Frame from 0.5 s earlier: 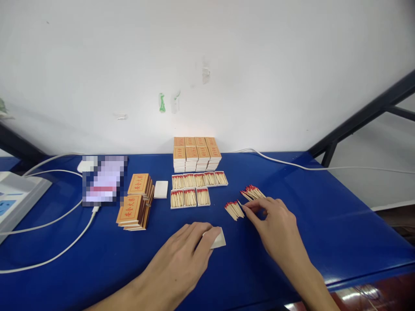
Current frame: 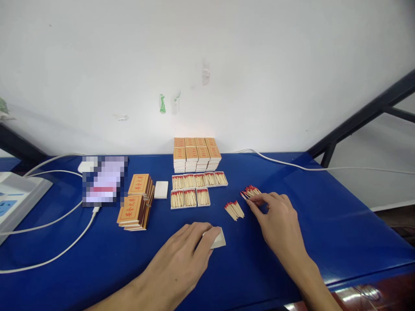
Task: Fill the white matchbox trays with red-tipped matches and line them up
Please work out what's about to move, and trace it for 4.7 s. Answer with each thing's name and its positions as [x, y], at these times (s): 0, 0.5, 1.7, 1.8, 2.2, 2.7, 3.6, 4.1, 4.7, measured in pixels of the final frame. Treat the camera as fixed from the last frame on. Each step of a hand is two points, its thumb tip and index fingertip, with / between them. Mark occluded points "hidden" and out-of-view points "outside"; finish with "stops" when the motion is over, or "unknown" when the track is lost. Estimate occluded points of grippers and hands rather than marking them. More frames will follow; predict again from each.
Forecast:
right hand: [249, 194]/[248, 203] [253, 198]/[253, 209] [247, 200]/[246, 206] [251, 195]/[249, 201] [244, 198]/[246, 209] [252, 191]/[251, 197] [253, 192]/[251, 197] [243, 200]/[244, 209] [254, 190]/[253, 196]

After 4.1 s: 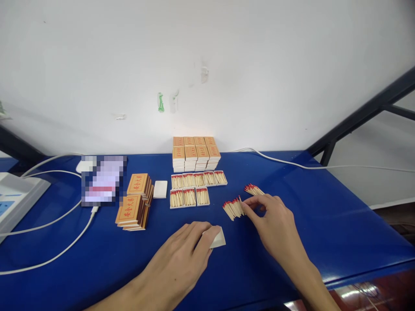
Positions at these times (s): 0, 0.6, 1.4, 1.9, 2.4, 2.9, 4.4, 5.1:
right hand: [243, 199]/[243, 207] [254, 189]/[253, 195] [250, 196]/[249, 206] [253, 192]/[250, 197] [251, 189]/[250, 193] [247, 195]/[248, 204] [244, 205]/[244, 215] [230, 206]/[233, 206]

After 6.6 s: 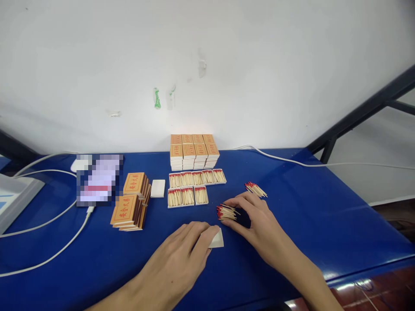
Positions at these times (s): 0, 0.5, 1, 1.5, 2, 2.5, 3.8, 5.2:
bunch of red-tipped matches: [227, 213] [228, 211] [230, 213] [211, 235] [214, 237] [213, 237] stops
left hand: [202, 244]/[220, 228] [200, 241]/[217, 227] [203, 247]/[214, 223] [202, 245]/[211, 217] [203, 246]/[212, 216] [204, 247]/[212, 216] [207, 245]/[215, 221] [205, 243]/[213, 217]
right hand: [225, 217]/[224, 208] [225, 210]/[223, 213] [229, 215]/[225, 216] [214, 238]/[202, 240] [224, 235]/[215, 237] [218, 237]/[213, 237] [230, 217]/[228, 216] [227, 228]/[222, 226]

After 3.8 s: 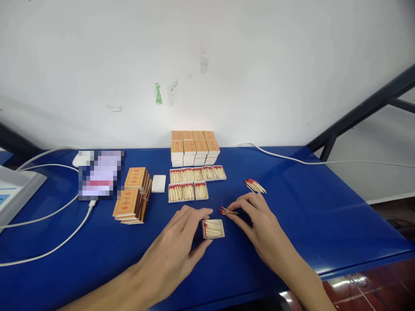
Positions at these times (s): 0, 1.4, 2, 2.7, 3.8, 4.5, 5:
right hand: [229, 212]/[227, 211] [227, 222]/[221, 220] [215, 246]/[219, 214] [220, 240]/[229, 209] [229, 225]/[220, 212] [218, 231]/[214, 230] [215, 233]/[210, 230]

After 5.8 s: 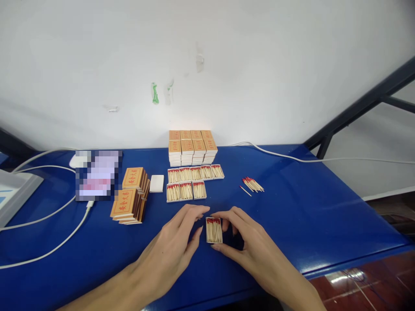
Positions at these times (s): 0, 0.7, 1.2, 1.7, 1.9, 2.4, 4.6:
white matchbox tray: [214, 230] [215, 230] [214, 226] [214, 225] [214, 225] [216, 221] [210, 187]
bunch of red-tipped matches: [214, 230] [215, 230] [214, 226] [214, 225] [214, 225] [216, 221] [210, 187]
left hand: [197, 229]/[210, 211] [200, 245]/[223, 225] [204, 237]/[219, 224] [202, 234]/[215, 214] [201, 232]/[215, 213] [195, 228]/[208, 209] unknown
right hand: [216, 242]/[211, 220] [247, 189]/[247, 186] [245, 190]/[245, 195] [226, 222]/[217, 226] [223, 221]/[218, 220] [217, 229]/[211, 211] [186, 243]/[186, 263]

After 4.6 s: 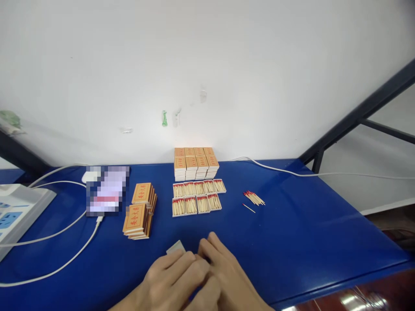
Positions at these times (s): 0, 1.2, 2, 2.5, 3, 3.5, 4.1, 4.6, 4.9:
right hand: [193, 259]/[194, 280] [251, 196]/[251, 197] [250, 195]/[248, 200] [253, 194]/[252, 198] [253, 196]/[252, 201] [246, 201]/[248, 208] [253, 196]/[252, 203] [247, 204]/[245, 208] [242, 208]/[242, 213]

